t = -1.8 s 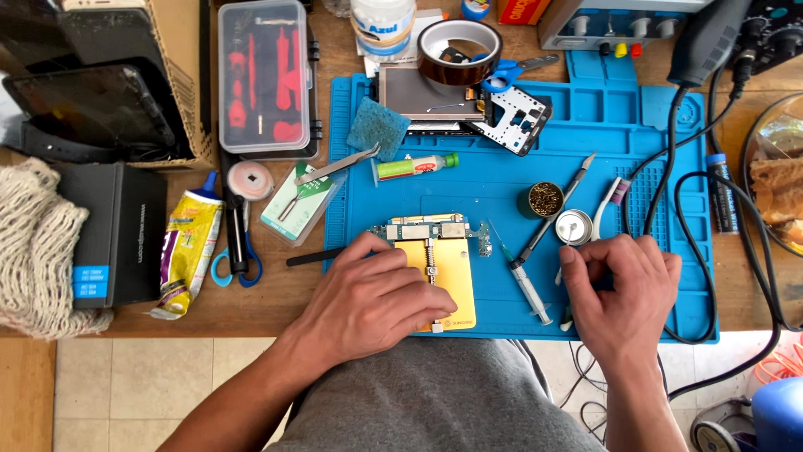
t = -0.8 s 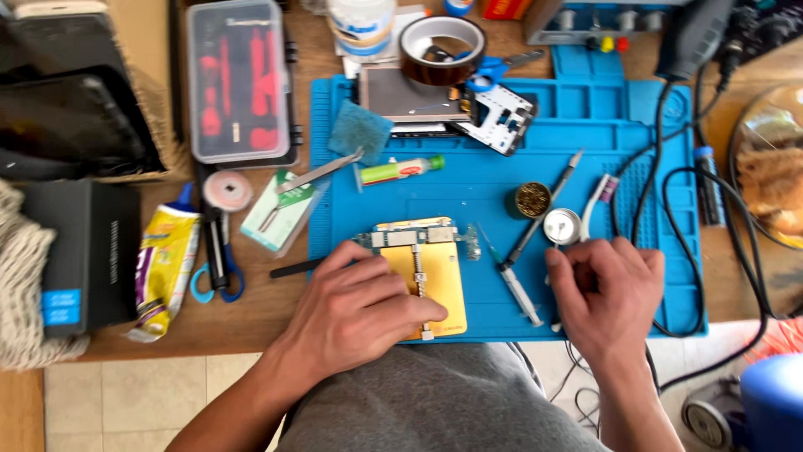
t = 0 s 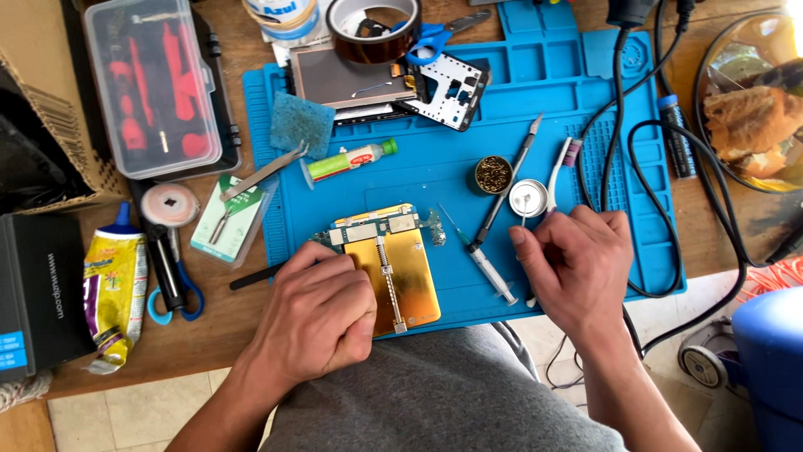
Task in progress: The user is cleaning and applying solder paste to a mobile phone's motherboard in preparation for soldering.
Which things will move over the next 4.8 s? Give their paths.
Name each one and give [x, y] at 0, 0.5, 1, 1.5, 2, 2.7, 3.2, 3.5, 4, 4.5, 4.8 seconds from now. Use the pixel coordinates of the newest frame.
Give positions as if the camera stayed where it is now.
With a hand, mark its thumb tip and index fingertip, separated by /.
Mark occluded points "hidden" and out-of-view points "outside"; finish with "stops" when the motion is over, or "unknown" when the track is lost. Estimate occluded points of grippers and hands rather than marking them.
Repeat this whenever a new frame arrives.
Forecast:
small orange solder paste jar: outside outside outside outside hidden hidden [354, 12] [371, 221] [379, 332] [383, 344] [376, 320]
blue jar lid: outside outside outside outside outside outside [334, 6] [358, 224] [408, 343] [414, 346] [409, 328]
left hand: [366, 299]/[350, 321] [394, 295]/[379, 299] [389, 295]/[390, 301] [421, 322]/[396, 314] outside outside [312, 24]/outside [362, 236]/[366, 200] [374, 362]/[382, 303] [361, 353]/[385, 338] [374, 364]/[384, 302]
right hand: [515, 229]/[542, 258] [533, 233]/[562, 270] [458, 240]/[486, 259] [491, 235]/[505, 253] [527, 240]/[530, 259] [517, 226]/[527, 248] [497, 230]/[514, 251] [449, 246]/[468, 234] [398, 363]/[397, 310] [398, 395]/[401, 308] [396, 369]/[403, 294]

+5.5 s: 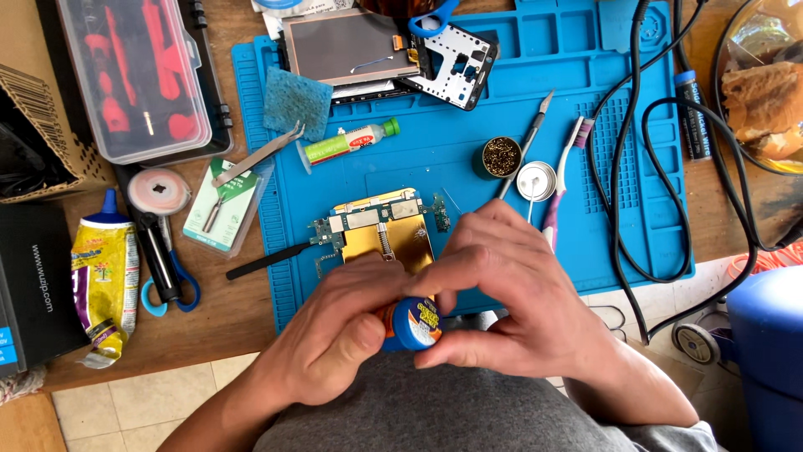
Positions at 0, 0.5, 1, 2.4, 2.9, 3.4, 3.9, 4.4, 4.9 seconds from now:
small orange solder paste jar: [394, 321] [391, 296] [383, 285] [295, 186] [300, 202] stops
blue jar lid: [418, 323] [421, 288] [424, 280] [466, 212] stops
gray craft knife: [526, 146] [526, 146] [526, 146] [526, 146] [526, 146] [533, 138] [536, 184] [511, 249] [374, 203]
left hand: [371, 330]/[414, 322] [357, 307]/[405, 289] [386, 317]/[394, 265] [308, 200]/[289, 166] [304, 224]/[300, 183] [282, 223]/[288, 176] [328, 238]/[325, 229] [514, 321]/[529, 289] [396, 246]/[398, 245]
right hand: [417, 358]/[415, 291] [418, 327]/[409, 253] [426, 320]/[418, 248] [508, 236]/[531, 225] [516, 213]/[509, 205] [501, 208]/[515, 212] [525, 210]/[555, 214] [496, 347]/[540, 348] [489, 277]/[532, 255]

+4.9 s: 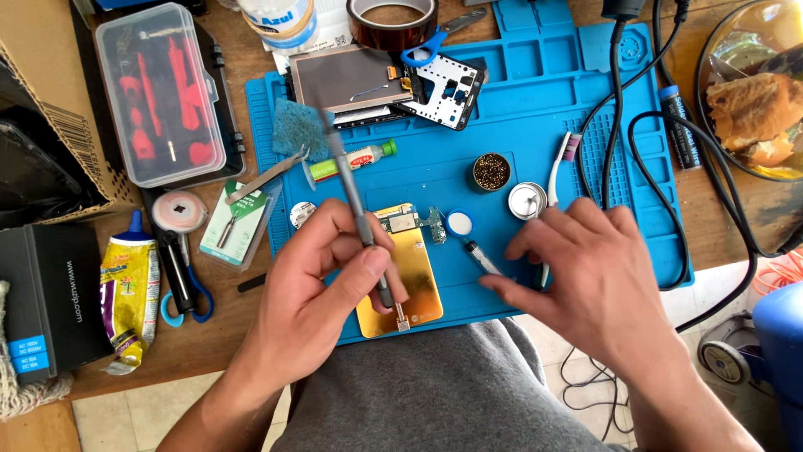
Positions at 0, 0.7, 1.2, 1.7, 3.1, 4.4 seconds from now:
gray craft knife: [359, 213] [416, 228] [432, 226] [437, 226] [441, 226] [377, 220]
clear syringe with needle: [483, 260] [651, 212] [631, 214] [624, 211] [637, 223] [495, 256]
left hand: [380, 252]/[384, 252] [373, 268]/[389, 276] [393, 271]/[398, 272] [395, 272]/[402, 271] [376, 252]/[401, 298] [366, 271]/[335, 290]
right hand: [479, 285]/[521, 263] [680, 224]/[695, 211] [669, 222]/[700, 216] [655, 214]/[692, 210] [667, 233]/[704, 228] [546, 219]/[567, 218]

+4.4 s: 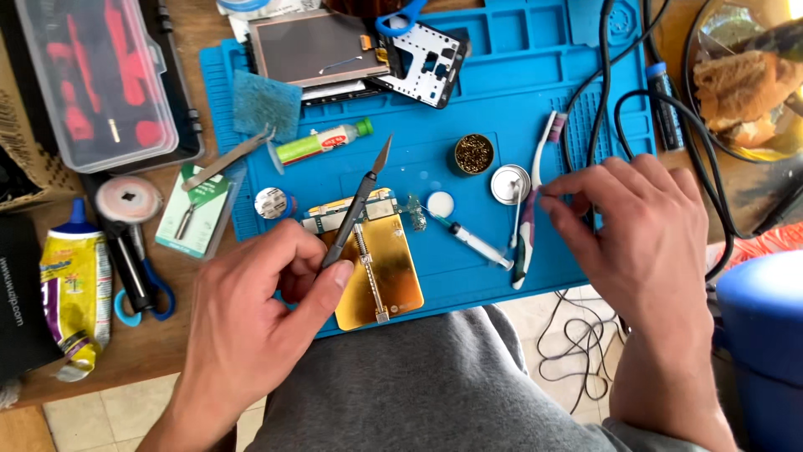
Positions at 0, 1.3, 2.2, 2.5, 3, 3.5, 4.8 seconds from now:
gray craft knife: [354, 211] [410, 226] [330, 190] [369, 214] [418, 242] [415, 248] [423, 246]
white cotton swab: [517, 215] [522, 216] [567, 164] [548, 173] [519, 196] [506, 200] [542, 171]
left hand: [344, 264]/[310, 286] [381, 278]/[360, 298] [305, 257]/[338, 255] [336, 272]/[366, 281] [383, 290]/[405, 306] [383, 291]/[404, 305] [394, 290]/[404, 294]
right hand: [535, 204]/[555, 203] [510, 228]/[545, 220] [563, 171]/[579, 180] [543, 177]/[566, 183] [518, 199]/[535, 195] [501, 200]/[522, 203] [530, 174]/[551, 187]

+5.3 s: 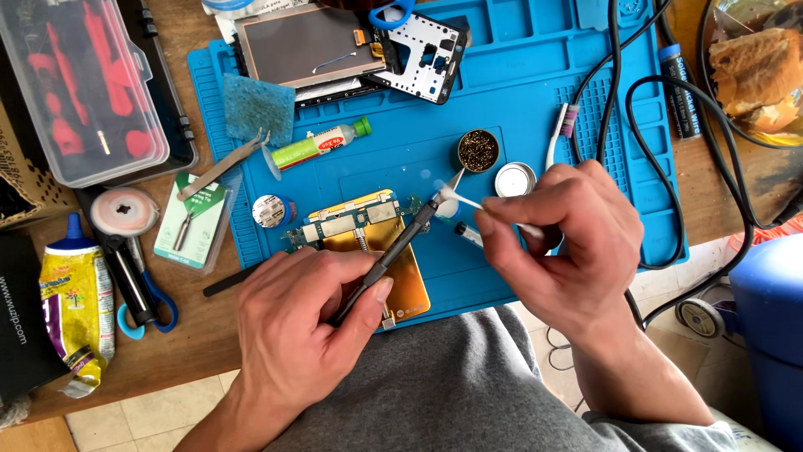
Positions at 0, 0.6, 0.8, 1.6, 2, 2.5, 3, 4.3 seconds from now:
gray craft knife: [400, 246] [395, 246] [395, 245] [399, 243] [397, 245] [400, 243] [397, 242] [335, 193]
white cotton swab: [487, 211] [485, 204] [494, 204] [496, 191] [503, 189] [513, 183] [526, 183] [510, 140]
left hand: [384, 279]/[374, 272] [383, 275]/[372, 269] [382, 276]/[371, 272] [388, 280]/[373, 281] [384, 278]/[370, 280] [385, 278]/[371, 280] [382, 283]/[375, 286] [339, 249]/[386, 229]
right hand: [480, 205]/[499, 212] [487, 195]/[506, 206] [490, 197]/[510, 206] [493, 191]/[510, 195] [496, 191]/[510, 200] [507, 181]/[528, 192] [519, 181]/[545, 189] [388, 265]/[409, 242]

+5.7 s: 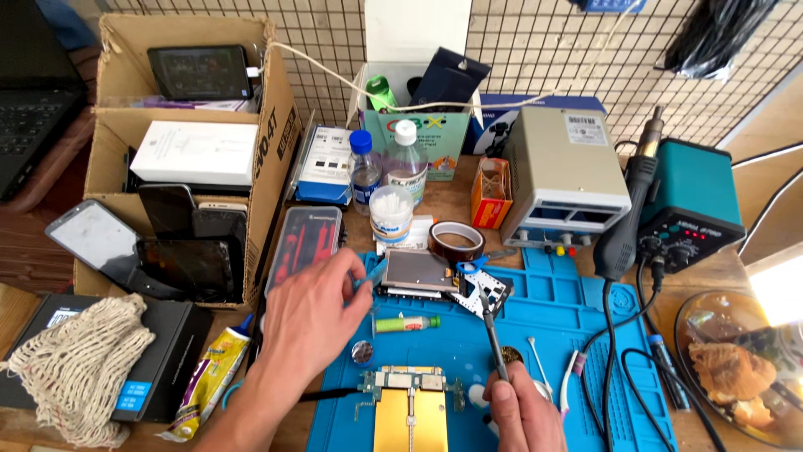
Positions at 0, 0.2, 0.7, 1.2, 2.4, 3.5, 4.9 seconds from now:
gray craft knife: [494, 343] [479, 339] [468, 327] [459, 346] [513, 360] [509, 363] [457, 358]
blue scouring pad: [374, 271] [368, 316] [433, 352] [430, 320] [415, 307] [415, 309] [367, 283]
left hand: [368, 284]/[355, 286] [380, 299]/[370, 316] [414, 338]/[404, 348] [405, 317]/[406, 323] [387, 309]/[398, 299] [387, 310]/[395, 281] [424, 344]/[421, 335]
right hand: [498, 375]/[488, 389] [490, 363]/[469, 388] [477, 357]/[459, 358] [474, 377]/[461, 374] [517, 381]/[523, 372] [520, 388]/[525, 378] [472, 393]/[468, 396]

